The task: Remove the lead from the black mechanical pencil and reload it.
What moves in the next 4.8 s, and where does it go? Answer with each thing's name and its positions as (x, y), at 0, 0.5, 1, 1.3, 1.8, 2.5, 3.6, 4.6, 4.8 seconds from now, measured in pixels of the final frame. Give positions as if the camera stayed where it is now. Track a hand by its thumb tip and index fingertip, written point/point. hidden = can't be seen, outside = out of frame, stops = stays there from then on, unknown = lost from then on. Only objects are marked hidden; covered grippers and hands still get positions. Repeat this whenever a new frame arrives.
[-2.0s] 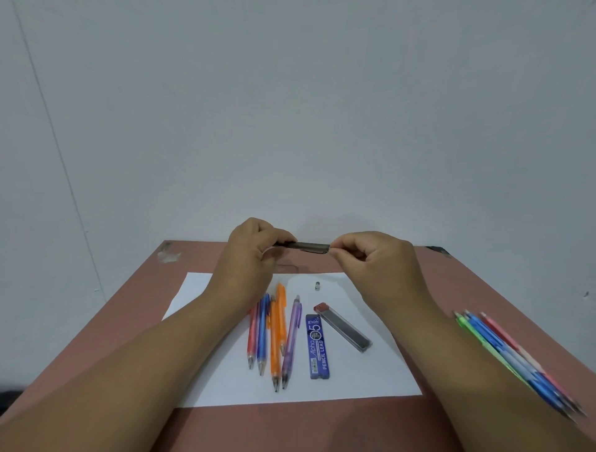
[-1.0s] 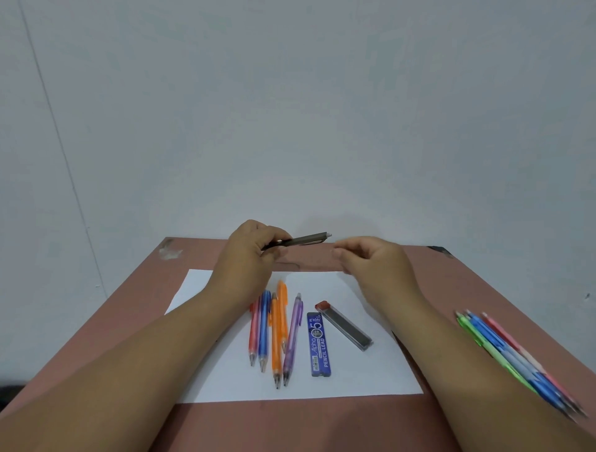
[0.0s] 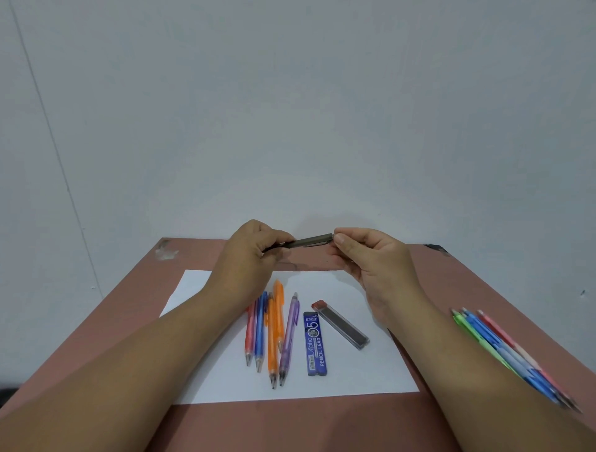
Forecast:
black mechanical pencil: (298, 243) (311, 245) (341, 241) (371, 252) stops
small smoky gray pencil cap: (335, 236) (362, 232) (390, 229) (407, 227) hidden hidden (419, 230) stops
left hand: (283, 245)/(293, 234) (301, 251)/(310, 236) (323, 259)/(333, 243) (317, 251)/(329, 266) (314, 245)/(342, 265) (313, 245)/(339, 267) (316, 247)/(342, 275) stops
right hand: (338, 240)/(336, 234) (345, 231)/(338, 229) (365, 215)/(347, 225) (414, 215)/(394, 228) (415, 222)/(407, 237) (412, 227)/(407, 240) (416, 223)/(403, 240) stops

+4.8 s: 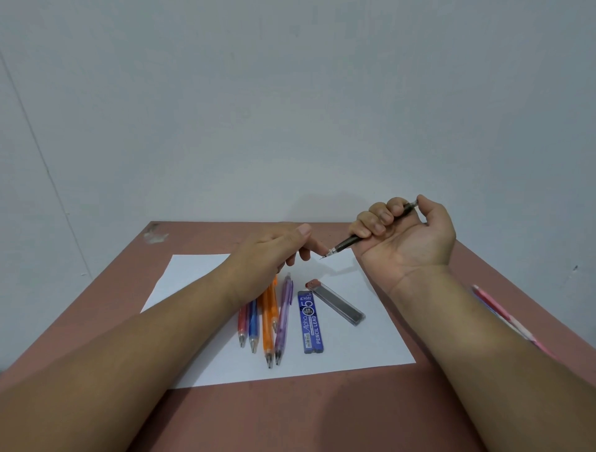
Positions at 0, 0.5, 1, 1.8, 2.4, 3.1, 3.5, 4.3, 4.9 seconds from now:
left hand: (306, 222)/(332, 251) (303, 222)/(331, 250) (304, 222)/(331, 250) (302, 226)/(325, 261) (315, 254)/(330, 259) stops

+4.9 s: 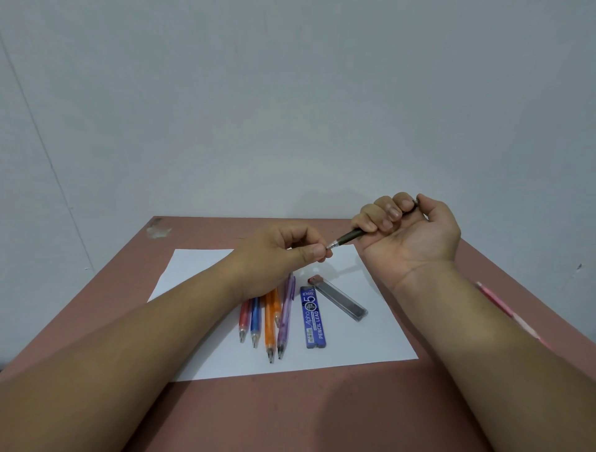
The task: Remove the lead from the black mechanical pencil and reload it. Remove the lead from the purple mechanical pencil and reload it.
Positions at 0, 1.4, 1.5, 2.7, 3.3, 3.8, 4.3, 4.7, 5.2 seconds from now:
black mechanical pencil: (373, 225) (423, 234) (457, 243) (483, 323) hidden hidden hidden hidden (483, 321)
small smoky gray pencil cap: hidden (387, 193) (422, 206) hidden hidden hidden hidden hidden hidden
purple mechanical pencil: (286, 315) (286, 315) (286, 315) (286, 315) (286, 315) (286, 315) (284, 297) (265, 245) (250, 224)
small translucent purple pencil cap: (292, 272) (292, 272) (292, 272) (292, 272) (292, 272) (292, 272) (306, 267) (308, 226) (284, 219)
left hand: (321, 246)/(328, 256) (381, 286)/(384, 276) (408, 301)/(410, 280) (480, 360)/(466, 320) (286, 259)/(286, 259) (269, 247)/(280, 252) (259, 237)/(267, 249) (244, 215)/(256, 223) (249, 233)/(262, 216)
right hand: (410, 197)/(406, 210) (419, 215)/(411, 232) (456, 224)/(450, 244) (476, 296)/(492, 326) (391, 263)/(392, 281) (297, 268)/(281, 262) (305, 270)/(297, 272) (305, 227)/(299, 230) (286, 218)/(281, 214)

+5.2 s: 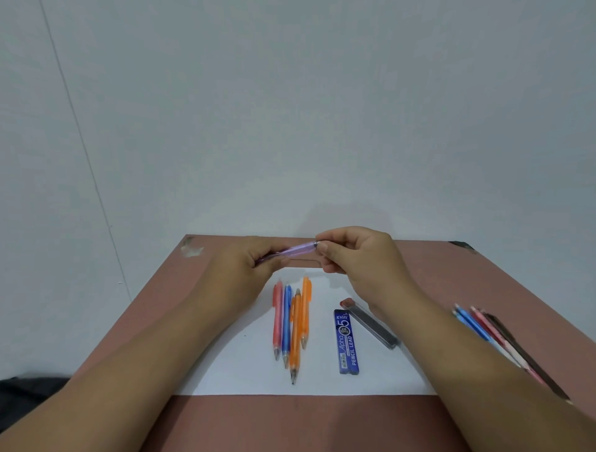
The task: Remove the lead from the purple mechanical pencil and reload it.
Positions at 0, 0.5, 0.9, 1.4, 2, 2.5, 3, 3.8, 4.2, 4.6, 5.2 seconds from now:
purple mechanical pencil: (291, 251) (288, 260) (289, 262) (290, 262) (302, 253) (321, 267) (314, 271) stops
small translucent purple pencil cap: (319, 244) (329, 264) (337, 278) (338, 283) stops
left hand: (284, 257)/(297, 240) (278, 262)/(287, 249) (279, 263)/(288, 250) (283, 264)/(295, 249) (288, 264)/(290, 229) (290, 270)/(293, 240) (305, 281)/(305, 280) (309, 294)/(309, 288) (312, 305)/(317, 297) (311, 297)/(316, 288) (309, 292)/(313, 283)
right hand: (320, 243)/(317, 239) (345, 265)/(329, 265) (344, 278)/(332, 274) (330, 263)/(326, 246) (338, 247)/(330, 243) (353, 260)/(349, 263) (350, 267)/(342, 270) (338, 287)/(334, 281) (351, 332)/(325, 318) (346, 336)/(331, 323) (349, 348)/(335, 331)

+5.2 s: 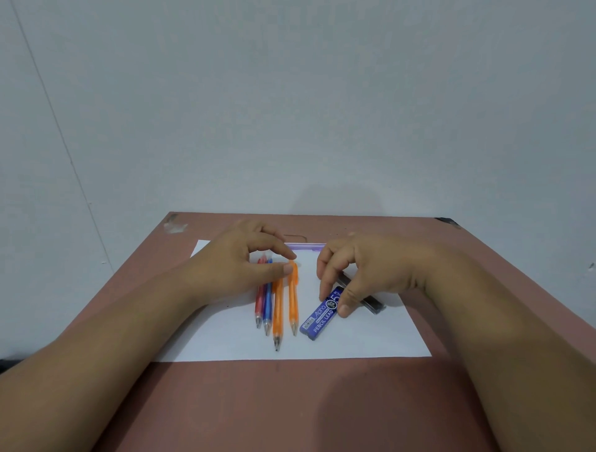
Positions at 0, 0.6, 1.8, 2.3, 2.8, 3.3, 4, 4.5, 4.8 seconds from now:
blue pencil lead case: (324, 312) (314, 260) (311, 238) (304, 226) (304, 223) (325, 218) (310, 221) stops
left hand: (292, 263)/(297, 256) (298, 258)/(299, 262) (293, 244)/(296, 249) (286, 235)/(291, 247) (287, 231)/(293, 243) (262, 201)/(291, 224) (284, 234)/(293, 235) (282, 231)/(294, 227) (277, 222)/(294, 229)
right hand: (331, 316)/(317, 300) (322, 267)/(316, 252) (332, 210)/(315, 223) (337, 199)/(312, 197) (327, 200)/(304, 199) (315, 223)/(298, 197) (329, 228)/(294, 210) (323, 226)/(290, 193) (325, 229)/(285, 211)

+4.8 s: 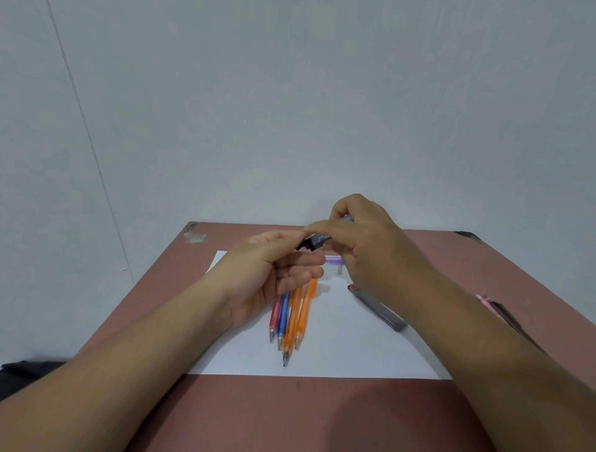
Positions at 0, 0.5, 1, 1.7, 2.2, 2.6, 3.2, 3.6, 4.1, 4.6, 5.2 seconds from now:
blue pencil lead case: (328, 233) (331, 230) (335, 227) (321, 220) (319, 214) (323, 222) (321, 222) (315, 224) (315, 229) (315, 231) (315, 238)
left hand: (298, 235)/(314, 242) (266, 205)/(309, 247) stops
right hand: (344, 242)/(306, 224) (348, 237)/(318, 184) (350, 233)/(322, 176) (332, 222)/(304, 156) (333, 219)/(294, 159) (346, 226)/(297, 168) (337, 230)/(289, 177) (334, 231)/(283, 177) (337, 231)/(297, 171) (332, 228)/(301, 162) (333, 231)/(288, 210)

